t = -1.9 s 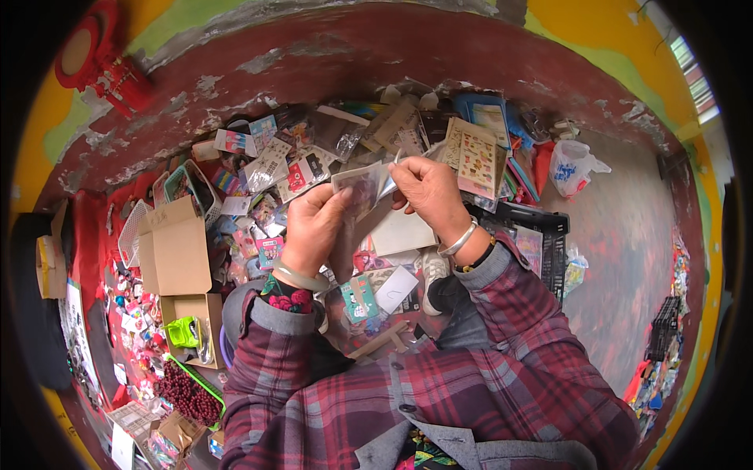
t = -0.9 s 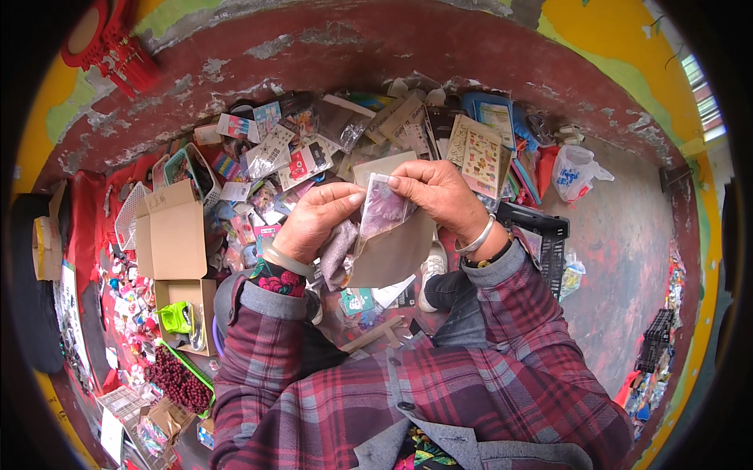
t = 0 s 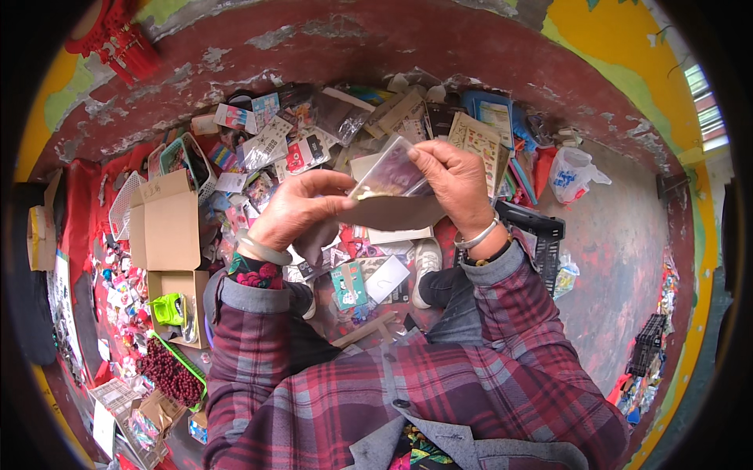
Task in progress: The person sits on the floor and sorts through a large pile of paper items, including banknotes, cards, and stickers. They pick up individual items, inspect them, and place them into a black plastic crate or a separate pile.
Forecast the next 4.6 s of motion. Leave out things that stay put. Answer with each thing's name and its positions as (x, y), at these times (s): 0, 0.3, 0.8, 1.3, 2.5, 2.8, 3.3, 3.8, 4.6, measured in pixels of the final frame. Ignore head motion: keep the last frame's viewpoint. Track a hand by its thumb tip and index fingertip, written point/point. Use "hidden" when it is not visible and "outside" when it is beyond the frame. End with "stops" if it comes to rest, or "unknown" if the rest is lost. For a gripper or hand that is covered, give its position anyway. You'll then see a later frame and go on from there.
single sleeved banknote pack, purple and green: (392, 172) (365, 157) (341, 157) (351, 163) (356, 176) (347, 163) stops
bunch of sleeved banknotes with yellow envelope: (394, 211) (371, 168) (305, 135) (304, 137) (318, 137) (302, 128) (304, 126) hidden hidden
gray-mauve wiping cloth: (314, 240) (331, 243) (328, 234) (336, 239) (328, 226) (321, 218) stops
left hand: (348, 201)/(352, 186) (343, 170)/(362, 200) (330, 166)/(345, 172) (352, 184)/(363, 190) (316, 157)/(333, 155) (299, 148)/(319, 152) (304, 152)/(324, 149) (308, 155)/(329, 159) (309, 155)/(329, 158)
right hand: (414, 155)/(412, 155) (406, 162)/(404, 154) (389, 193)/(377, 185) (399, 161)/(393, 152) (393, 169)/(379, 175) (393, 179)/(382, 178) (403, 168)/(393, 176) (405, 161)/(394, 173) (416, 149)/(402, 168)

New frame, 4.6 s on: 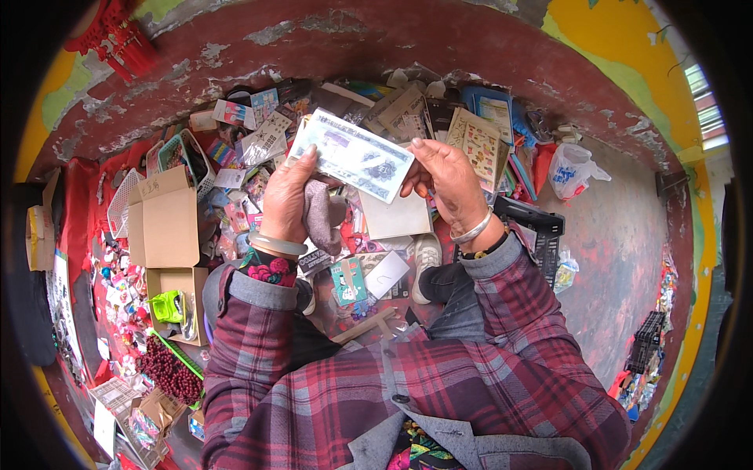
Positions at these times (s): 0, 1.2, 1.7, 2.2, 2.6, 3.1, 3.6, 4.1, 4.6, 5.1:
single sleeved banknote pack, purple and green: (352, 155) (350, 153) (358, 164) (341, 171) (463, 161) (575, 151) (564, 141) (520, 124) (529, 129) (501, 109)
bunch of sleeved banknotes with yellow envelope: hidden hidden hidden (408, 172) (528, 200) (587, 209) (578, 198) (553, 183) (556, 185) (535, 179)
gray-mauve wiping cloth: (322, 215) (322, 213) (325, 213) (350, 245) (407, 198) (531, 200) (527, 184) (459, 177) (472, 181) (433, 150)
left hand: (309, 149)/(328, 152) (309, 150)/(327, 148) (315, 151)/(332, 152) (322, 126)/(358, 112) (466, 96)/(478, 115) (584, 157)/(582, 157) (573, 149)/(572, 150) (518, 126)/(521, 123) (526, 133)/(529, 129) (486, 101)/(493, 98)
right hand: (416, 143)/(402, 162) (409, 160)/(402, 163) (422, 161)/(411, 154) (467, 167)/(431, 176) (556, 216)/(550, 196) (582, 238)/(583, 208) (569, 226)/(570, 201) (556, 213)/(559, 185) (564, 215)/(562, 188) (533, 200)/(527, 175)

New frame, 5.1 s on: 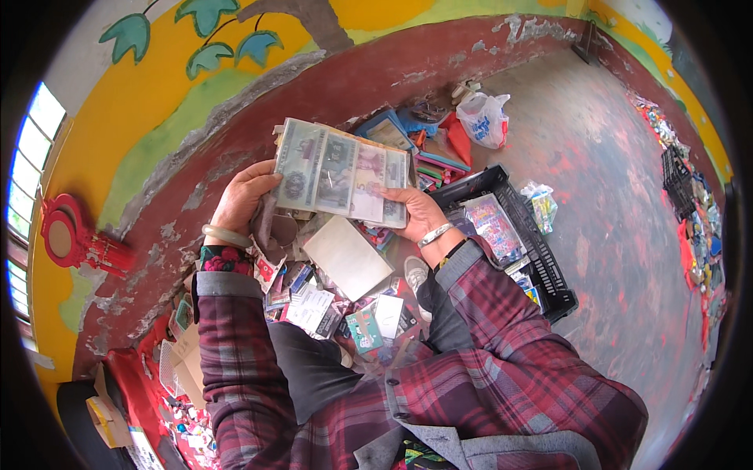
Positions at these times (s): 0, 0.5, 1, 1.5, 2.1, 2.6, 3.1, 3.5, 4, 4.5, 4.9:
single sleeved banknote pack, purple and green: (299, 164) (308, 165) (297, 175) (297, 185) (318, 201) (348, 175) (347, 176) (332, 207) (326, 214) (321, 206) (319, 203)
bunch of sleeved banknotes with yellow envelope: (365, 179) (371, 177) (358, 189) (345, 208) (357, 249) (362, 252) (357, 250) (352, 242) (353, 245) (305, 206) (313, 210)
gray-mauve wiping cloth: (273, 226) (286, 233) (328, 246) (317, 250) (318, 271) (324, 273) (321, 273) (322, 260) (320, 261) (318, 257) (329, 260)
left hand: (275, 176)/(288, 165) (285, 177)/(295, 170) (314, 199)/(316, 189) (304, 208)/(307, 199) (333, 237)/(337, 211) (336, 238)/(342, 215) (334, 232)/(342, 219) (312, 211)/(329, 209) (304, 215)/(323, 214) (309, 210)/(325, 214) (328, 219)/(331, 227)
right hand: (382, 191)/(372, 178) (386, 193)/(382, 177) (366, 205)/(364, 190) (388, 162)/(390, 144) (332, 230)/(329, 185) (350, 180)/(359, 197) (349, 181)/(347, 190) (331, 219)/(317, 201) (330, 230)/(312, 211) (334, 241)/(320, 187) (337, 209)/(331, 205)

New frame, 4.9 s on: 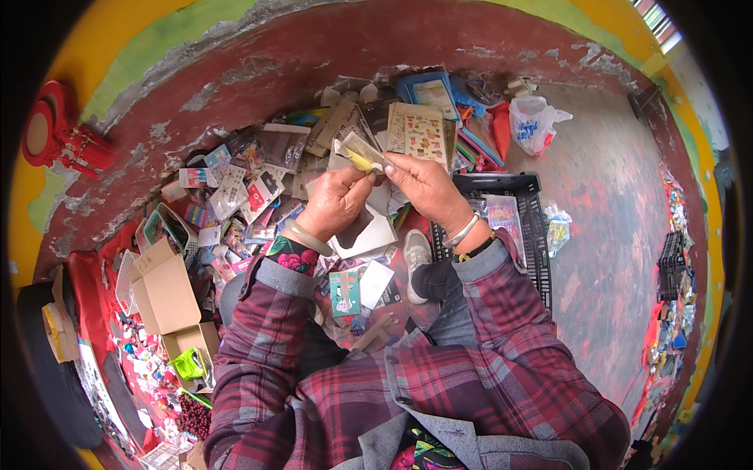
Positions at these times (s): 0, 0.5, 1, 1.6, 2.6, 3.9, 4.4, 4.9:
single sleeved banknote pack, purple and green: (365, 153) (362, 150) (382, 155) (421, 137) (387, 153) (284, 125) (243, 126) (260, 120)
bunch of sleeved banknotes with yellow envelope: (354, 159) (350, 156) (354, 159) (330, 167) (352, 232) (328, 213) (319, 199) (335, 202)
gray-mauve wiping cloth: (354, 226) (354, 225) (358, 218) (336, 206) (340, 232) hidden hidden hidden
left hand: (371, 176)/(368, 184) (367, 161)/(374, 173) (364, 167)/(376, 185) (332, 172)/(337, 178) (363, 166)/(376, 164) (272, 137)/(280, 154) (237, 138)/(245, 156) (245, 139)/(266, 131)
right hand: (389, 169)/(379, 161) (384, 173)/(379, 163) (400, 158)/(390, 159) (437, 137)/(424, 129) (407, 153)/(396, 154) (426, 142)/(418, 136) (387, 168)/(372, 161) (391, 176)/(374, 166)

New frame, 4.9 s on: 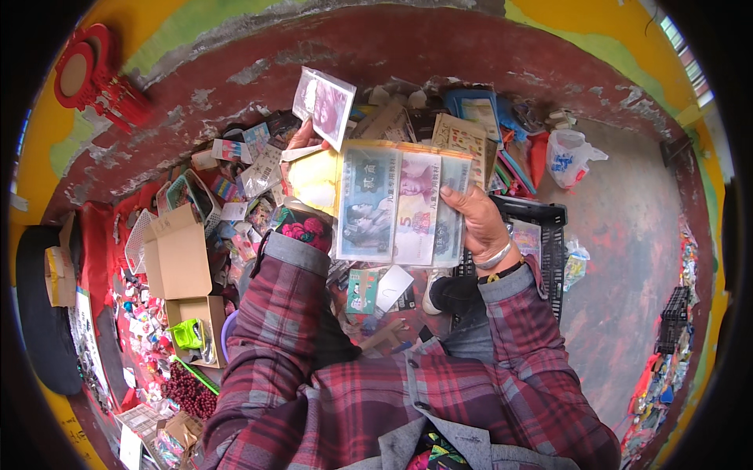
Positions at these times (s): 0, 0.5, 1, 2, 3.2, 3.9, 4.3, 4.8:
single sleeved banknote pack, purple and green: (324, 106) (280, 109) (307, 119) (337, 135) (399, 174) (403, 179) (393, 171) (393, 169)
bunch of sleeved banknotes with yellow envelope: (386, 202) (426, 185) (445, 160) (460, 167) (449, 177) (450, 181) (447, 173) (444, 172)
gray-mauve wiping cloth: hidden (299, 181) (307, 192) (311, 200) (363, 223) stops
left hand: (303, 121)/(328, 117) (259, 119)/(282, 120) (283, 124)/(300, 111) (315, 140)/(331, 127) (381, 175)/(388, 174) (383, 182)/(391, 182) (381, 168)/(389, 167) (380, 171)/(380, 174)
right hand: (446, 187)/(430, 174) (484, 173)/(469, 159) (497, 164)/(490, 144) (498, 160)/(485, 149) (477, 180)/(465, 162) (468, 175)/(488, 146) (471, 179)/(459, 168) (474, 174)/(459, 168)

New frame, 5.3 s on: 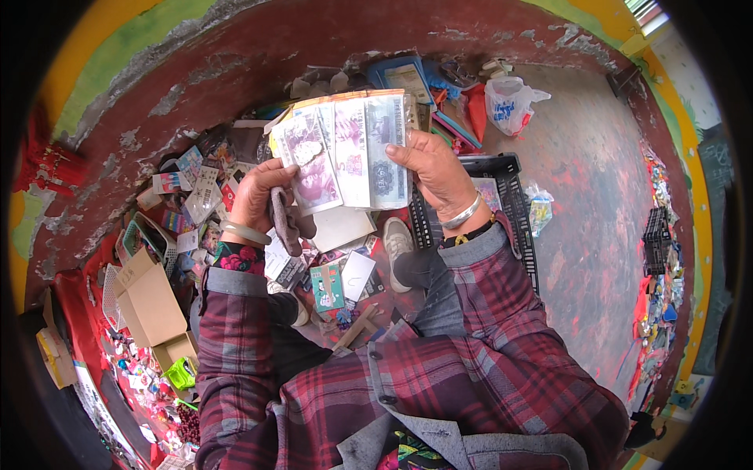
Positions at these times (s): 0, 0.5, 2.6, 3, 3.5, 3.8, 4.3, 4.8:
single sleeved banknote pack, purple and green: (307, 162) (306, 159) (319, 157) (335, 173) (337, 179) (340, 178) (347, 176) (344, 121)
bunch of sleeved banknotes with yellow envelope: (360, 150) (360, 149) (351, 153) (308, 132) (311, 142) (309, 141) (327, 147) (323, 158)
gray-mauve wiping cloth: (289, 221) (288, 219) (294, 220) (299, 229) (299, 234) (306, 233) (306, 214) (307, 202)
left hand: (294, 167)/(297, 171) (291, 165)/(295, 168) (300, 160)/(311, 162) (316, 174)/(325, 173) (322, 183)/(330, 185) (325, 183)/(330, 188) (328, 185)/(320, 189) (309, 163)/(310, 163)
right hand: (391, 147)/(376, 146) (394, 148)/(380, 149) (365, 163)/(360, 138) (349, 178)/(346, 149) (342, 183)/(351, 181) (348, 175)/(354, 169) (365, 166)/(362, 160) (393, 135)/(392, 126)

